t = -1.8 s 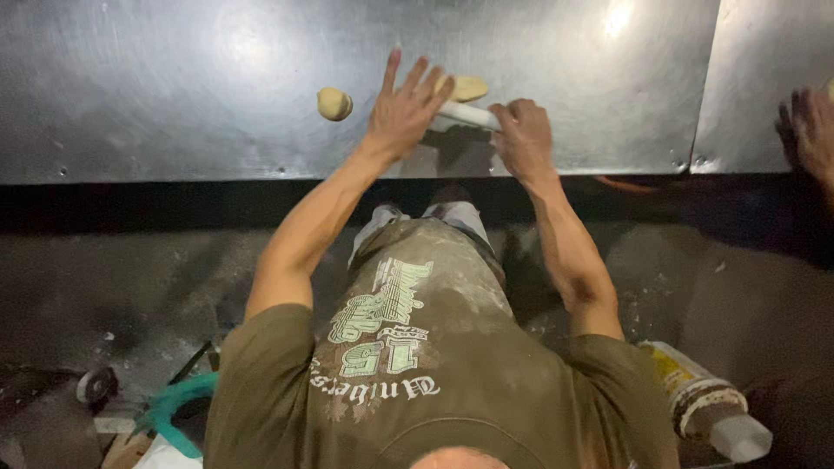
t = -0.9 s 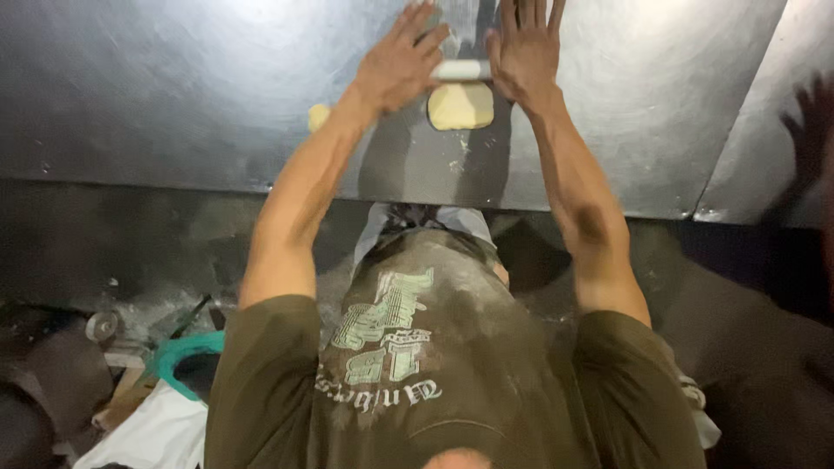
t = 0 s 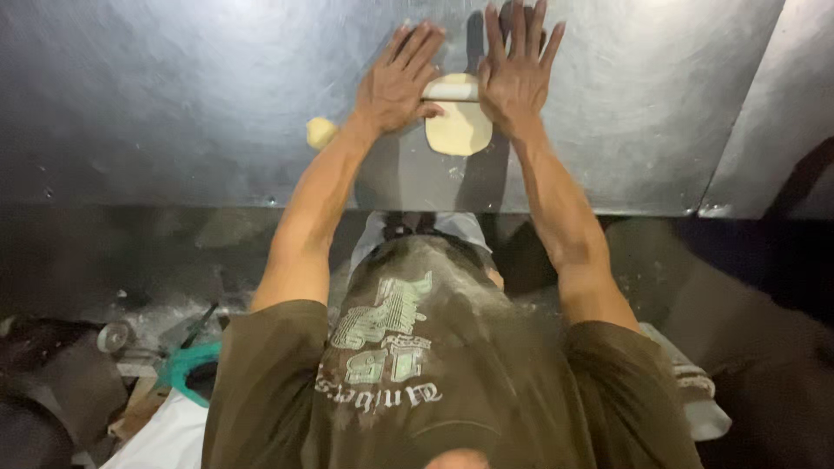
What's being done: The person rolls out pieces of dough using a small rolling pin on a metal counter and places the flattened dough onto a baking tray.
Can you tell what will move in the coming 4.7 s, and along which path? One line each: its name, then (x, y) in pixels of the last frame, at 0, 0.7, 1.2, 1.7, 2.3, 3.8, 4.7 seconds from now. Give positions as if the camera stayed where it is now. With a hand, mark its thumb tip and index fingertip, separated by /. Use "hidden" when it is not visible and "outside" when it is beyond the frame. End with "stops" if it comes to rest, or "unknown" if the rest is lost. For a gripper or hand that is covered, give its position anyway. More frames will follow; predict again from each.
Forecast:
small white rolling pin: (452, 91) (460, 175) (455, 92) (463, 168) (474, 118) (767, 103) (740, 203)
pale yellow dough piece: (457, 115) (467, 112) (454, 131) (473, 108) (468, 122) (478, 112) (496, 158)
left hand: (438, 115)/(434, 68) (423, 172)/(418, 149) (436, 113)/(430, 71) (440, 177)/(434, 139) (442, 114)/(442, 89) (429, 111)/(427, 74) (492, 158)/(498, 150)
right hand: (485, 63)/(495, 13) (482, 180)/(495, 146) (486, 47)/outside (487, 173)/(506, 139) (498, 129)/(503, 105) (751, 103)/(764, 109) (551, 148)/(542, 142)

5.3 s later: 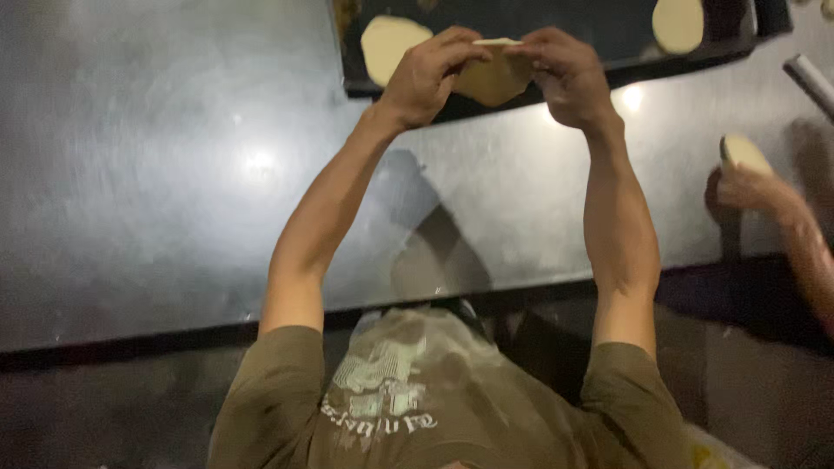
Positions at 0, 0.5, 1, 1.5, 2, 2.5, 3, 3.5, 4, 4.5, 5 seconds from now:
small white rolling pin: (618, 195) (618, 195) (618, 195) (618, 195) (618, 195) (618, 195) (618, 195) (618, 195) (400, 196) (386, 151) (396, 228)
pale yellow dough piece: (494, 72) (484, 37) (453, 54) (544, 45) (544, 45) hidden hidden hidden hidden hidden hidden
pale yellow dough piece: (325, 211) (325, 211) (325, 211) (325, 211) (367, 213) (438, 199) (424, 201) (421, 188) (415, 190) (408, 186) (415, 203)
left hand: (458, 68)/(485, 53) (450, 19)/outside outside (267, 219)/(258, 203) (361, 222)/(358, 206) (428, 205)/(431, 194) (398, 230)/(407, 204) (407, 227)/(411, 194) (395, 196)/(410, 170) (389, 189)/(395, 153) (394, 234)/(387, 212)
right hand: (528, 69)/(510, 55) (519, 13)/outside (487, 20)/(473, 2) (386, 224)/(380, 208) (371, 222)/(367, 204) (450, 204)/(446, 192) (440, 232)/(434, 204) (593, 202)/(620, 184) (450, 204)/(436, 188) (419, 155)/(428, 129) (437, 239)/(433, 219)

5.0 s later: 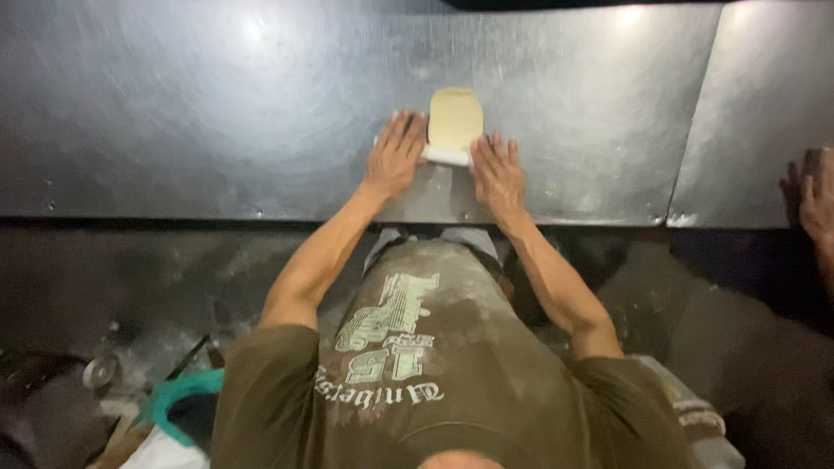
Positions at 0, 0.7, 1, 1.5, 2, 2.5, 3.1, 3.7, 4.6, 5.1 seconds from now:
small white rolling pin: (444, 154) (459, 101) (457, 170) (460, 66) (454, 154) (454, 65) (449, 148) (457, 85) (481, 163) (708, 123)
pale yellow dough piece: (455, 121) (461, 105) (461, 124) (458, 114) (464, 104) (453, 103) (460, 101) (456, 114) stops
left hand: (427, 157)/(421, 128) (446, 132)/(441, 90) (425, 169)/(428, 150) (446, 91)/(439, 64) (428, 157)/(427, 129) (439, 89)/(442, 41) (422, 177)/(425, 140) (443, 94)/(443, 34) (436, 233)/(445, 198) (418, 120)/(414, 97)
right hand: (474, 166)/(474, 142) (489, 89)/(507, 55) (483, 179)/(483, 158) (488, 51)/(503, 17) (488, 162)/(485, 142) (482, 58)/(502, 23) (495, 165)/(484, 150) (475, 96)/(495, 51) (517, 188)/(517, 174) (675, 130)/(708, 113)

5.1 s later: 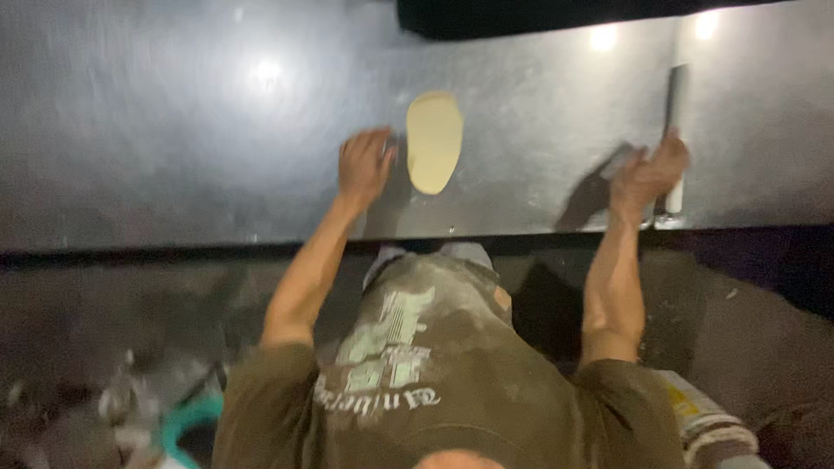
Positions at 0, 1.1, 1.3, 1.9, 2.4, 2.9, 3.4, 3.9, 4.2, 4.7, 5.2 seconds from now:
small white rolling pin: (676, 138) (727, 202) stops
pale yellow dough piece: (434, 142) (526, 152) (637, 39) outside (792, 44) (792, 44) (792, 44) hidden hidden hidden hidden
pale yellow dough piece: hidden hidden hidden outside outside outside outside outside outside (423, 160) (409, 179)
small dough ball: hidden hidden hidden outside outside outside outside outside outside (393, 154) (386, 174)
small dough ball: hidden hidden outside outside outside outside outside outside outside (335, 62) (300, 173)
left hand: (392, 152)/(387, 131) (489, 130)/(508, 122) (554, 41)/(586, 21) outside (336, 135)/(341, 114) (307, 233)/(295, 219) (323, 236)/(286, 216) (317, 222)/(285, 209) (383, 104)/(362, 68) (367, 67)/(372, 63) (397, 124)/(389, 89)
right hand: (642, 147)/(670, 130) (575, 116)/(556, 112) (661, 14)/(641, 14) outside (619, 128)/(622, 113) (419, 234)/(405, 233) (446, 182)/(437, 168) outside outside (451, 179)/(442, 155) (424, 198)/(410, 163)

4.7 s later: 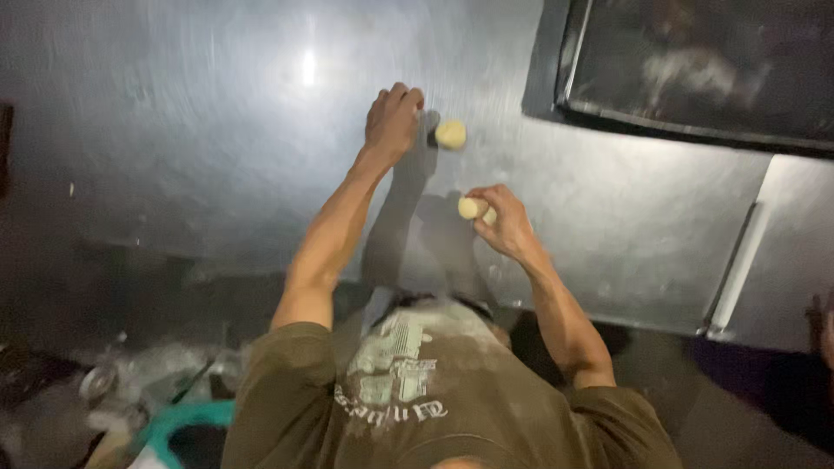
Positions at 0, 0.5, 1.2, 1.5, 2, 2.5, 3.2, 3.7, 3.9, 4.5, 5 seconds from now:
small white rolling pin: (739, 266) (739, 266) (739, 266) (739, 266) (739, 266) (739, 266) (739, 266) (739, 266) (739, 266) (739, 266) (510, 176)
pale yellow dough piece: (489, 215) (460, 226) (554, 264) (479, 214) (506, 235) (522, 264) (564, 247) (509, 182) (509, 194) (528, 176) (528, 176)
small dough ball: (469, 207) (438, 218) (411, 168) stops
small dough ball: (412, 115) (364, 206) stops
small dough ball: (451, 133) (451, 133) (404, 186) (393, 181) stops
bunch of four dough balls: hidden (423, 53) (423, 53) (423, 53) (385, 141) (302, 145) stops
left hand: (412, 112)/(417, 109) (430, 166)/(428, 133) (396, 175)/(402, 160) (430, 91)/(429, 35) (393, 163)/(393, 128) (421, 188)/(408, 136) (486, 220)/(490, 207) (462, 227)/(473, 191) (445, 232)/(457, 203) (449, 226)/(458, 194) (474, 176)/(506, 155)
right hand: (475, 224)/(469, 201) (444, 238)/(436, 203) (538, 244)/(550, 232) (475, 220)/(479, 201) (496, 239)/(500, 220) (507, 226)/(517, 201) (510, 214)/(511, 201) (484, 227)/(482, 194) (492, 233)/(486, 203) (623, 214)/(639, 196) (535, 197)/(538, 175)

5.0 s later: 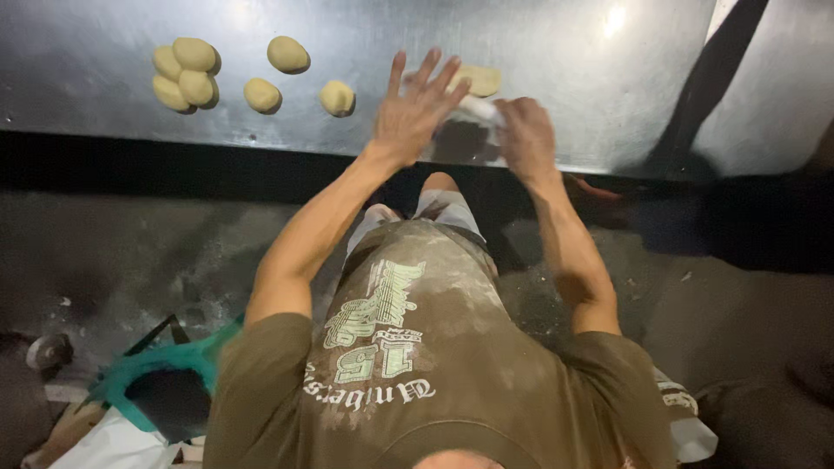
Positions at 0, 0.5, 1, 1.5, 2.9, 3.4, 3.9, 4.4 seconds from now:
small white rolling pin: (467, 104) (459, 72) (456, 76) (450, 114) (454, 95) (455, 138) (462, 121) (465, 48)
pale yellow dough piece: (474, 81) (462, 75) (465, 62) (457, 90) (470, 93) (482, 92) (483, 95) (482, 76)
left hand: (432, 103)/(466, 76) (442, 116)/(445, 66) (434, 122)/(433, 76) (425, 136)/(418, 100) (442, 117)/(436, 70) (444, 154)/(437, 99) (439, 129)/(435, 95) (442, 67)/(436, 35)
right hand: (502, 125)/(504, 99) (473, 114)/(489, 62) (473, 85)/(490, 37) (470, 133)/(491, 90) (479, 75)/(498, 30) (485, 127)/(503, 89) (488, 140)/(504, 101) (495, 34)/outside

